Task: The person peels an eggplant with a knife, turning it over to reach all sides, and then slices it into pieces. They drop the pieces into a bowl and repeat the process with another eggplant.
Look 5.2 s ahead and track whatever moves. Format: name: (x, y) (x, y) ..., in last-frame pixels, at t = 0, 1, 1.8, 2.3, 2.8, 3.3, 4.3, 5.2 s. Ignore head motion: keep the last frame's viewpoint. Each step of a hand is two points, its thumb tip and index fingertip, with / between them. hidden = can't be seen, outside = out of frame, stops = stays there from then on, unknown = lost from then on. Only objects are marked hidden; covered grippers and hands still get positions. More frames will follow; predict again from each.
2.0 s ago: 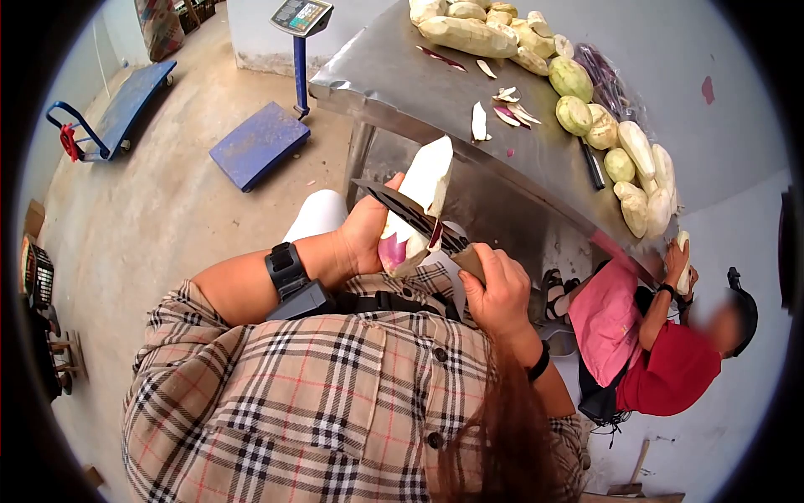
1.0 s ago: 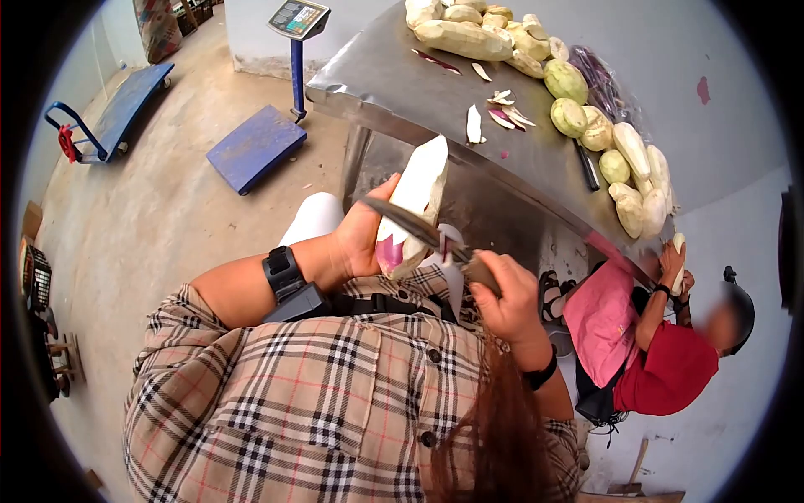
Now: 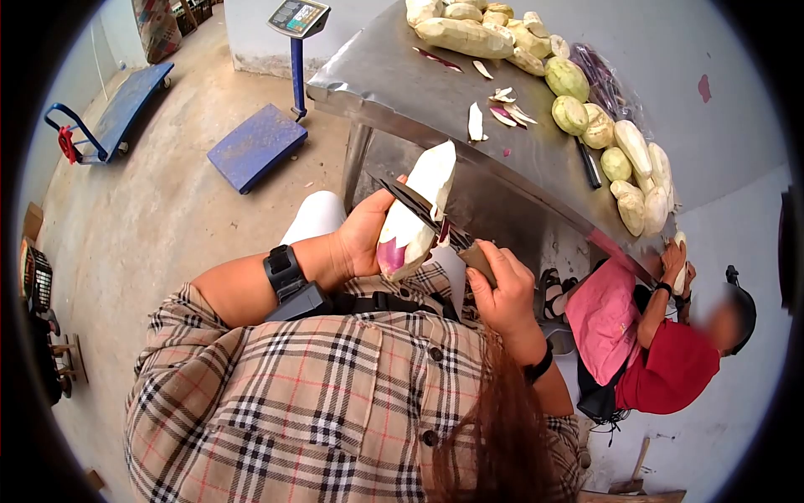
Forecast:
partly peeled eggplant: (417, 211) (406, 227) (403, 228) (396, 229) stops
knife with a brown handle: (438, 226) (430, 237) (428, 236) (423, 240) (421, 243) (419, 245) (422, 247) (427, 244)
left hand: (403, 175)/(442, 201) (401, 196)/(431, 212) (399, 204)/(427, 214) (391, 207)/(418, 217) (394, 209)/(419, 219) (389, 210)/(415, 222) (382, 202)/(405, 216) (388, 198)/(416, 212)
right hand: (470, 270)/(481, 243) (447, 278)/(455, 257) (444, 278)/(452, 258) (435, 282)/(444, 267) (432, 284)/(442, 272) (426, 285)/(438, 276) (427, 285)/(428, 278) (448, 281)/(431, 285)

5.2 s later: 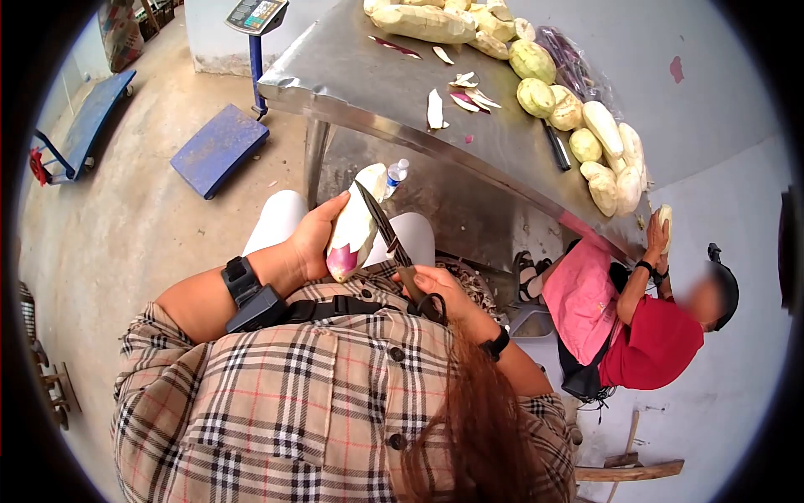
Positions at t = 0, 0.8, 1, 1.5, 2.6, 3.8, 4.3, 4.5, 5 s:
knife with a brown handle: (391, 239) (394, 234) (400, 232) (385, 234) (410, 240) (459, 281) (470, 267) (474, 256) (485, 250)
right hand: (415, 277)/(398, 282) (407, 288)/(404, 279) (407, 285)/(402, 276) (402, 284)/(397, 276) (420, 271)/(410, 274) (442, 313)/(437, 307) (441, 315)/(443, 300) (448, 306)/(448, 295) (457, 303)/(458, 288)

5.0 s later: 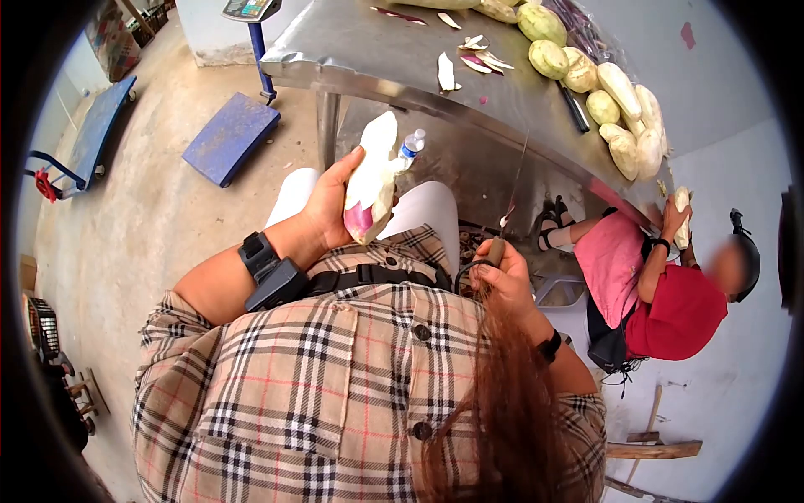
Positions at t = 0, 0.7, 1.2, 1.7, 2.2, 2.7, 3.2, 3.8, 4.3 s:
partly peeled eggplant: (372, 177) (426, 160) (442, 192) (456, 179) (453, 146) (436, 137) (424, 131) (400, 175) (394, 185)
knife with a brown handle: (509, 211) (553, 160) (560, 137) (584, 161) (561, 179) (550, 169) (544, 165) (445, 180) (447, 194)
left hand: (359, 150)/(392, 166) (409, 127)/(445, 150) (442, 168)/(458, 180) (405, 112)/(473, 153) (434, 165)/(444, 107) (430, 153)/(431, 126) (410, 116)/(419, 106) (386, 117)/(424, 149) (380, 132)/(418, 159)
right hand: (483, 266)/(482, 252) (505, 201)/(507, 179) (512, 169)/(504, 140) (543, 170)/(529, 153) (531, 173)/(521, 161) (507, 179)/(500, 170) (488, 189)/(486, 183) (429, 228)/(425, 218) (427, 223)/(423, 223)

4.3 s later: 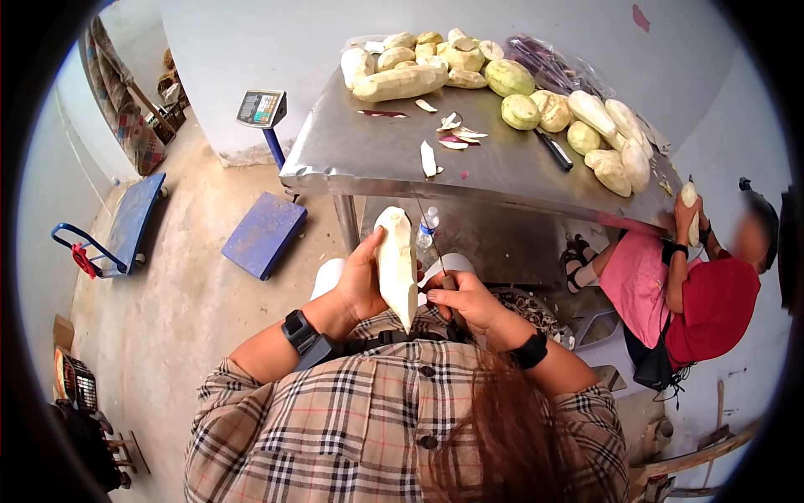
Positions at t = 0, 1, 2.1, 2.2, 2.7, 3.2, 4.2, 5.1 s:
partly peeled eggplant: (397, 267) (394, 260) (389, 255) (390, 256) (392, 256) (391, 256) (384, 261) (377, 270)
knife with a brown handle: (442, 265) (460, 244) (403, 283) (400, 287) (401, 278) (407, 272) (402, 289) (408, 285)
left hand: (377, 227)/(413, 241) (372, 224)/(411, 233) (357, 221)/(407, 231) (357, 222)/(407, 231) (363, 221)/(412, 234) (362, 222)/(409, 230) (358, 232)/(397, 239) (353, 241)/(386, 245)
right hand: (429, 292)/(428, 293) (450, 267)/(444, 275) (433, 313)/(438, 286) (430, 313)/(438, 287) (430, 304)/(445, 281) (433, 296)/(452, 280) (429, 315)/(433, 295) (427, 312)/(436, 303)

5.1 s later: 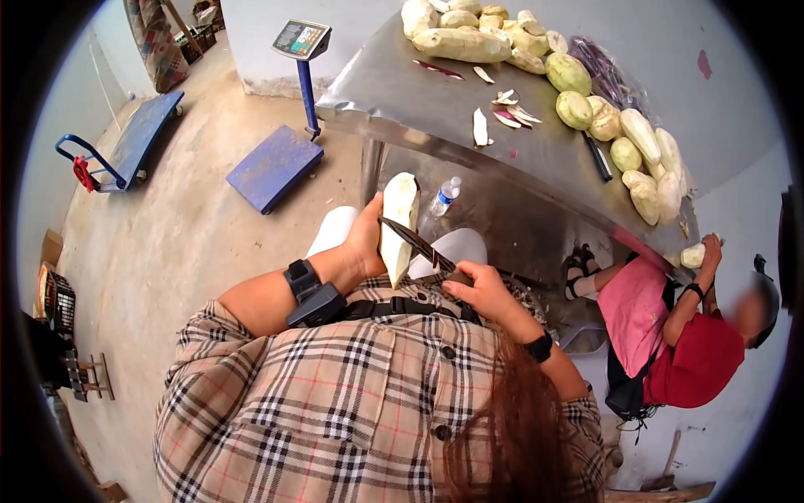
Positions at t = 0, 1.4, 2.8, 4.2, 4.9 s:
left hand: (381, 193)/(415, 205) (381, 200)/(412, 213) (380, 205)/(408, 218) (382, 212)/(406, 224) (383, 214)/(406, 226)

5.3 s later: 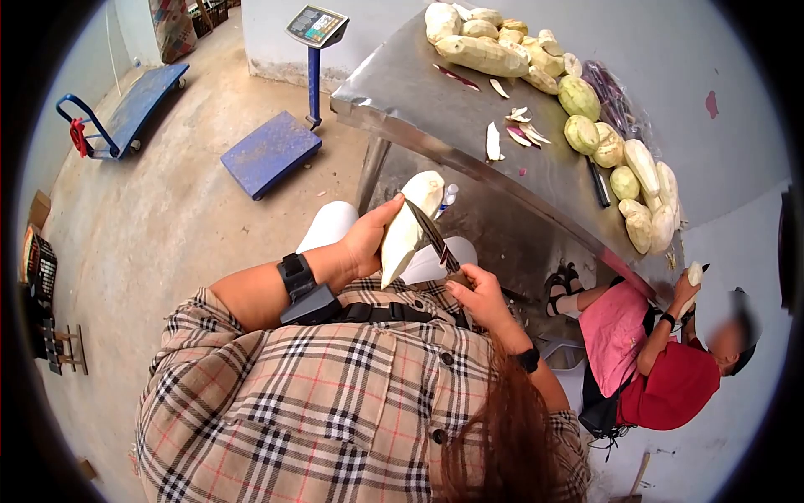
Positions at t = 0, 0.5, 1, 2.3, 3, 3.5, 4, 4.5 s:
partly peeled eggplant: (411, 226) (428, 226) (431, 235) (429, 233) (428, 230) (410, 238) stops
knife with a brown handle: (442, 249) (456, 244) (469, 241) (470, 236) (445, 251) (444, 250) (438, 255) (434, 255)
left hand: (400, 196)/(426, 209) (418, 190)/(448, 208) (425, 197)/(456, 222) (421, 190)/(456, 225) (413, 189)/(453, 217) (399, 201)/(431, 222) (396, 203)/(426, 220) (395, 207)/(424, 223)
right hand: (447, 285)/(456, 285) (458, 284)/(462, 282) (470, 276)/(481, 263) (475, 277)/(484, 262) (458, 287)/(473, 277) (455, 284)/(469, 278) (448, 287)/(459, 279) (444, 289)/(458, 285)

